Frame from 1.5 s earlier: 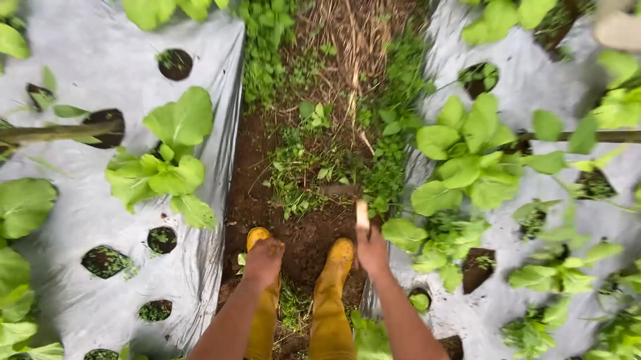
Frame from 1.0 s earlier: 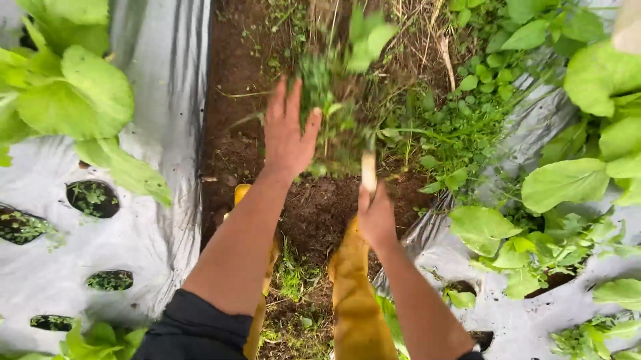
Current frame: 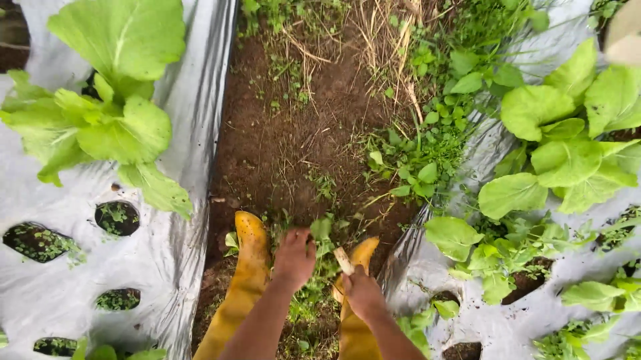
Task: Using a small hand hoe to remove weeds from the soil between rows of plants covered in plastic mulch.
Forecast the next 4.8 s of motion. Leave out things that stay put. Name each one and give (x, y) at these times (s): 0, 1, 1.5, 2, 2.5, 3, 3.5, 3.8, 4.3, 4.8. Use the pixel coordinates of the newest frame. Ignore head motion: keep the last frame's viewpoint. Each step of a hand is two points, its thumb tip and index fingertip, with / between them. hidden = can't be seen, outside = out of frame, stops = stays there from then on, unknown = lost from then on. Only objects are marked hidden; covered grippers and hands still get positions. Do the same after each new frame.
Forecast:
small hand hoe with wooden handle: (343, 260) (379, 248) (352, 232) (391, 117) (330, 240) (365, 97) (332, 9) outside outside outside
left hand: (313, 241)/(310, 233) (317, 262)/(327, 238) (303, 270)/(298, 259) (331, 312)/(324, 312) (294, 261)/(296, 256) (260, 88)/(252, 67) (242, 41)/outside (245, 54)/(217, 5) (254, 62)/(220, 5) (251, 55)/(220, 1)
right hand: (343, 275)/(352, 269) (377, 266)/(385, 272) (356, 250)/(366, 248) (378, 134)/(374, 135) (334, 256)/(345, 247) (366, 127)/(373, 132) (327, 33)/(324, 46) outside (316, 23)/(314, 27) outside

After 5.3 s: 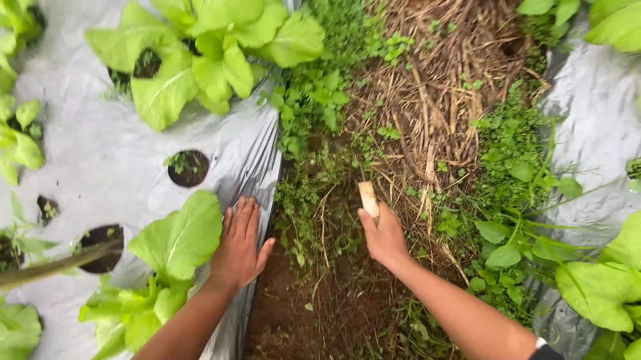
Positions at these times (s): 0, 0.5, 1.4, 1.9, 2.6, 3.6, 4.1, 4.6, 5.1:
small hand hoe with wooden handle: (368, 196) (370, 232) (350, 178) (351, 187) (341, 248) (359, 224) (355, 230) (340, 267) (381, 188)
left hand: (275, 238)/(257, 207) (273, 253)/(256, 213) stops
right hand: (363, 211)/(366, 219) (367, 251)/(369, 251) (346, 194)/(349, 199) (344, 200)/(342, 208) (346, 266)/(348, 266) (353, 240)/(356, 247) (350, 246)/(352, 251) (343, 287)/(344, 287) (366, 201)/(365, 207)

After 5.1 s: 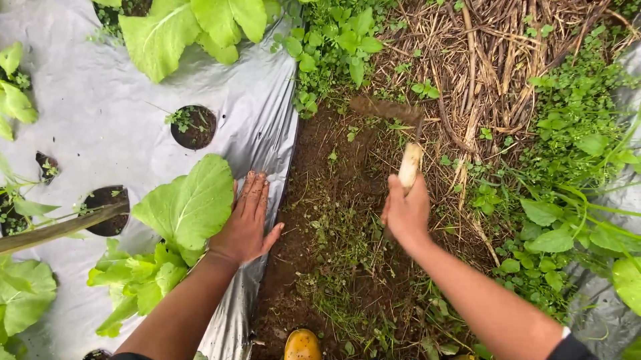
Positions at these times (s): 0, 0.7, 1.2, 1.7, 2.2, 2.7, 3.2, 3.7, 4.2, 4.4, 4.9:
small hand hoe with wooden handle: (411, 162) (356, 228) (347, 219) (346, 214) (348, 202) (347, 193) (348, 208) (357, 180) (372, 160) (373, 157) (369, 166)
right hand: (392, 177)/(390, 183) (363, 248)/(368, 248) (346, 239)/(353, 239) (349, 235)/(350, 240) (352, 225)/(355, 222) (351, 214)/(354, 213) (364, 225)/(365, 222) (359, 203)/(363, 204) (380, 172)/(369, 161) (317, 197)/(308, 184) (397, 186)/(403, 165)

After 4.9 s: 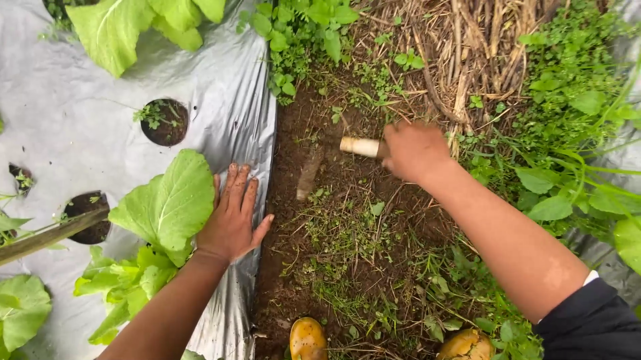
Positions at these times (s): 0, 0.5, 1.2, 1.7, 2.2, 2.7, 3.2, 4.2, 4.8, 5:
small hand hoe with wooden handle: (359, 147) (348, 154) (385, 196) (369, 192) (329, 256) (327, 266) (342, 277) (329, 250) (364, 193) (391, 119)
right hand: (389, 165)/(394, 142) (357, 178)/(362, 176) (393, 219)/(397, 218) (361, 212)/(360, 218) (334, 281)/(335, 276) (329, 290)/(331, 296) (346, 302)/(349, 297) (333, 273)/(335, 275) (372, 215)/(376, 213) (390, 140)/(398, 143)

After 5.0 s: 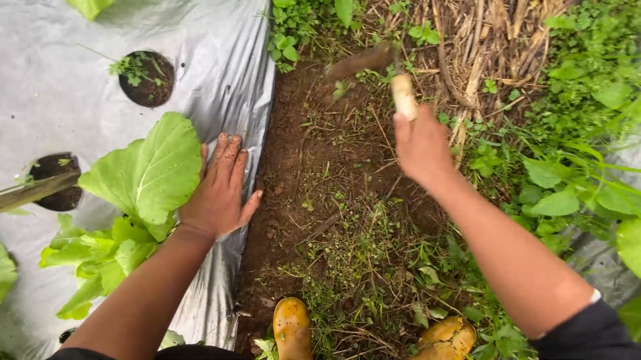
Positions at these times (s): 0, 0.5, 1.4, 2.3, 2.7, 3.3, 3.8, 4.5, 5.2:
small hand hoe with wooden handle: (403, 94) (381, 210) (388, 182) (405, 184) (403, 186) (347, 183) (353, 148) (357, 188) (354, 210)
right hand: (400, 118)/(407, 122) (393, 232)/(401, 227) (385, 206)/(392, 210) (395, 206)/(397, 203) (394, 206)/(398, 206) (349, 203)/(356, 205) (351, 171)/(357, 173) (360, 209)/(366, 206) (366, 232)/(367, 229)

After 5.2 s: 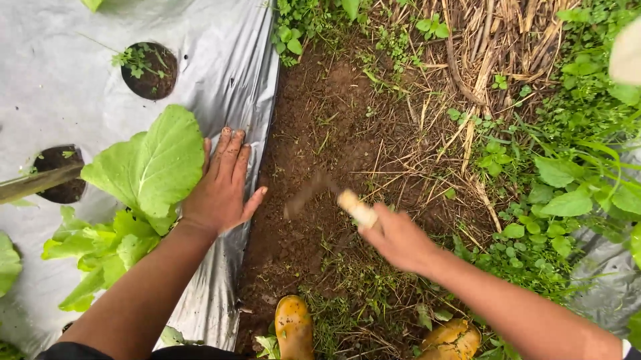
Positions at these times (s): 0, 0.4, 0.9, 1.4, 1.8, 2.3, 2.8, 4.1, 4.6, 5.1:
small hand hoe with wooden handle: (356, 207) (443, 57) (408, 152) (382, 244) (484, 4) (410, 38) (363, 118) (373, 118) (365, 96) (365, 52)
left hand: (267, 186)/(249, 145) (265, 188)/(246, 147) (266, 187)/(247, 147) (268, 191)/(248, 144) (267, 192)/(247, 145) (267, 187)/(247, 141) (256, 170)/(254, 151) (268, 190)/(243, 142) stops
right hand: (367, 229)/(369, 226) (423, 84)/(424, 88) (407, 177)/(415, 179) (394, 265)/(402, 266) (456, 22)/(442, 30) (398, 64)/(397, 75) (361, 141)/(366, 147) (370, 146)/(373, 150) (360, 120)/(362, 130) (357, 79)/(355, 89)

